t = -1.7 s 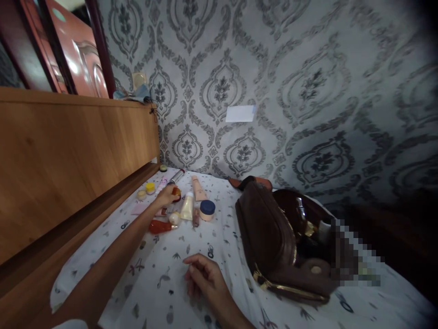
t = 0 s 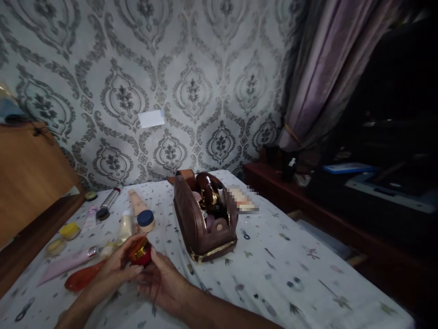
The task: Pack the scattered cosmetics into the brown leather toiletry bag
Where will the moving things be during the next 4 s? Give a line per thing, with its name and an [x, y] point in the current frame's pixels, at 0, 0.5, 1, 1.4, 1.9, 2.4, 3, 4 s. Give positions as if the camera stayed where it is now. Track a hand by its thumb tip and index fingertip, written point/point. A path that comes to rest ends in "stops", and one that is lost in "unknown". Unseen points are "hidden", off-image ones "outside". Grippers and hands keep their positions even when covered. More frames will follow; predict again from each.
red jar with gold lid: [140, 253] [146, 247] [162, 238] [164, 233] [160, 244] [171, 213] [197, 170] hidden
left hand: [140, 263]/[145, 235] [147, 256]/[142, 225] [166, 254]/[155, 220] [162, 251]/[159, 224] [150, 258]/[158, 232] [148, 243]/[155, 237] [155, 244]/[160, 240] [163, 249]/[165, 247]
right hand: [153, 245]/[140, 254] [138, 269]/[147, 234] [158, 253]/[160, 233] [156, 245]/[161, 231] [154, 261]/[151, 240] [170, 225]/[165, 206] [195, 174]/[194, 170] [196, 189]/[191, 186]

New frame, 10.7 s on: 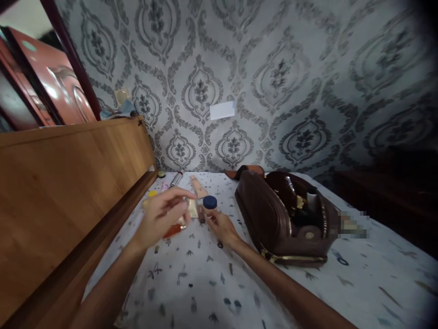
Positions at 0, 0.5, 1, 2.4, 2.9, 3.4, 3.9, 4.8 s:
small pink lip gloss tube: [201, 215] hidden hidden [214, 225] [215, 225] [215, 224] [212, 227] [210, 225]
right hand: [211, 224]/[208, 225] [203, 219]/[198, 209] [211, 222]/[205, 222] [222, 219]/[220, 217] [218, 226]/[219, 216] [222, 220]/[219, 215] [220, 222]/[216, 217] [220, 224]/[219, 219]

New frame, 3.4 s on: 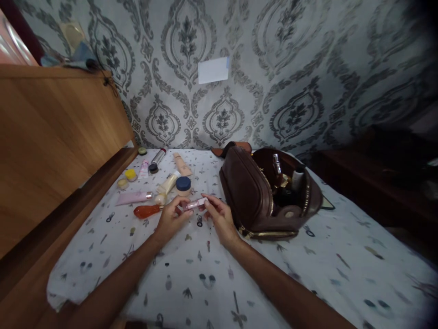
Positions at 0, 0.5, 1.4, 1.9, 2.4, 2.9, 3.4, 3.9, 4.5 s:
small pink lip gloss tube: [196, 204] [192, 207] [192, 205] [193, 205] [196, 207] [199, 208] [199, 203] [219, 190] [271, 155]
left hand: [190, 211]/[191, 204] [190, 211]/[189, 204] [190, 210]/[188, 202] [191, 210]/[185, 199] [194, 210]/[185, 196] [198, 212]/[190, 202] [198, 209]/[194, 203] [198, 210]/[196, 209] [196, 210]/[194, 212]
right hand: [203, 201]/[200, 195] [201, 202]/[197, 196] [200, 206]/[200, 199] [199, 213]/[198, 204] [195, 216]/[195, 211] [194, 218]/[195, 200] [198, 216]/[197, 195] [219, 193]/[219, 173] [273, 151]/[270, 143]

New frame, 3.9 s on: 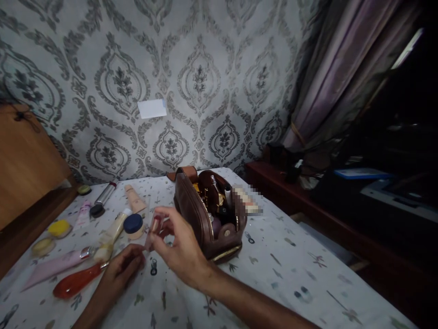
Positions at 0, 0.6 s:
small pink lip gloss tube: [152, 232] [202, 181]
right hand: [156, 234]/[153, 211] [205, 177]/[200, 171]

